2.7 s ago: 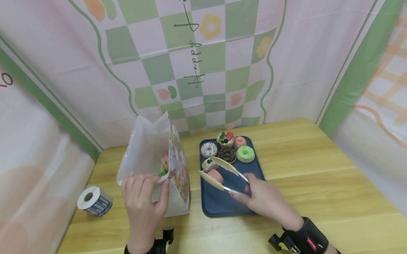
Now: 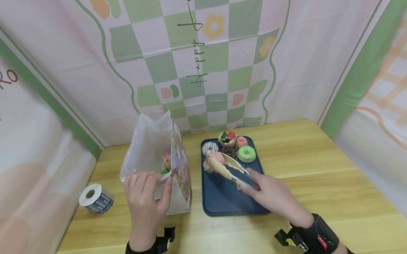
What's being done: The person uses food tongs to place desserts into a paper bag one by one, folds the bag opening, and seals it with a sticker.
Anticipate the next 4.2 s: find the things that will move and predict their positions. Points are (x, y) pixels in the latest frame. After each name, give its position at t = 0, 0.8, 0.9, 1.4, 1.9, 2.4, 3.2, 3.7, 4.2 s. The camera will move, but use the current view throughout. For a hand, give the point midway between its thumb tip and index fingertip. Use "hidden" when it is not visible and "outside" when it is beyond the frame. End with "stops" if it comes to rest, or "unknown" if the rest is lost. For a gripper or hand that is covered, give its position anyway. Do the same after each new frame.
metal food tongs with cream tips: (237, 174) (231, 159) (230, 158) (230, 148) (228, 140) (216, 135) (192, 138) (188, 146) (216, 140)
pink cake roll: (216, 160) (207, 147) (206, 146) (204, 135) (199, 126) (184, 120) (160, 125) (163, 167) hidden
right hand: (251, 178) (246, 169) (246, 168) (246, 154) (243, 146) (232, 142) (212, 144) (207, 148) (232, 146)

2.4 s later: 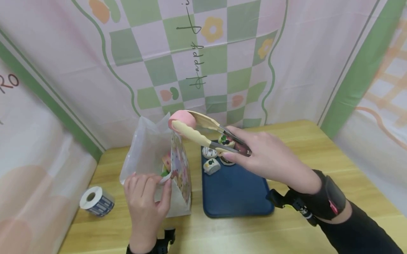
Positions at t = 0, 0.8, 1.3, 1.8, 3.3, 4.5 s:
metal food tongs with cream tips: (215, 136) (191, 140) (187, 147) (215, 141) (226, 162) (226, 171)
pink cake roll: (182, 121) (159, 127) (162, 169) hidden hidden hidden
right hand: (231, 143) (211, 145) (207, 149) (231, 147) (241, 168) (241, 175)

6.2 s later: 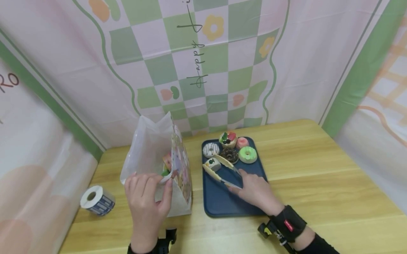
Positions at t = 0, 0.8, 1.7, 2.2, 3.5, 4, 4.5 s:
metal food tongs with cream tips: (226, 174) (227, 167) (223, 156) (218, 152) (191, 149) (181, 152) (213, 144)
white cake with green topping: (213, 164) (211, 156) (201, 139) (193, 133) (161, 131) (154, 142) hidden
right hand: (243, 178) (242, 172) (237, 164) (234, 158) (209, 155) (202, 154) (229, 151)

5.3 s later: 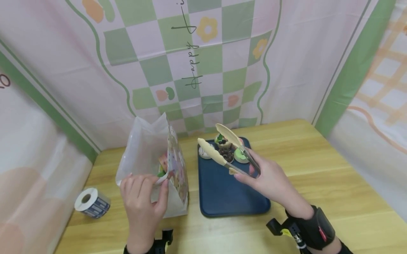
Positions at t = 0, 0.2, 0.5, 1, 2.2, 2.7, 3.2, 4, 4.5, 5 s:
metal food tongs with cream tips: (233, 155) (236, 156) (241, 157) (249, 156) (254, 161) (255, 163) (256, 164) (257, 159) (250, 152) (236, 146)
green frosted donut: (242, 155) (242, 155) (242, 155) (242, 155) (242, 155) (242, 155) (243, 152) (242, 143) (233, 134) (215, 128)
right hand: (247, 161) (251, 161) (255, 162) (265, 161) (269, 165) (270, 168) (269, 169) (271, 163) (263, 157) (251, 152)

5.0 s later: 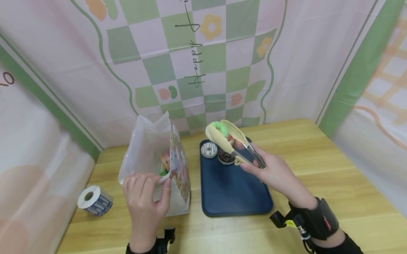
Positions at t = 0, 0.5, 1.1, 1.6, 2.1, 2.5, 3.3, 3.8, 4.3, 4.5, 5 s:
metal food tongs with cream tips: (238, 147) (228, 145) (218, 143) (208, 142) (195, 147) (185, 153) (207, 142) (231, 147) (238, 154) (239, 156) (240, 159)
green frosted donut: (218, 130) (204, 128) (193, 126) (181, 125) (165, 130) (154, 138) (159, 170) stops
right hand: (254, 153) (242, 150) (234, 149) (225, 148) (212, 151) (204, 156) (223, 149) (246, 152) (250, 161) (251, 166) (253, 166)

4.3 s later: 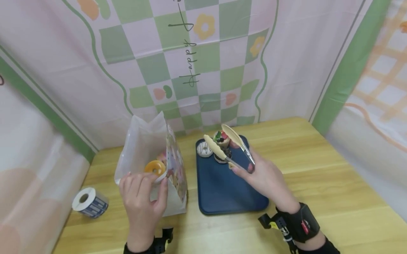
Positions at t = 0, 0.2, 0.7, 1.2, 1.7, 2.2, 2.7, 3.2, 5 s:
metal food tongs with cream tips: (233, 152) (235, 154) (236, 157) (236, 162) (236, 165) (235, 165) (235, 165) (235, 164) (229, 144)
chocolate sprinkle donut: (221, 153) (221, 153) (221, 153) (221, 153) (221, 153) (221, 153) (223, 152) (221, 150) (208, 128)
right hand: (246, 159) (247, 163) (249, 164) (252, 169) (251, 170) (250, 171) (250, 171) (251, 168) (243, 150)

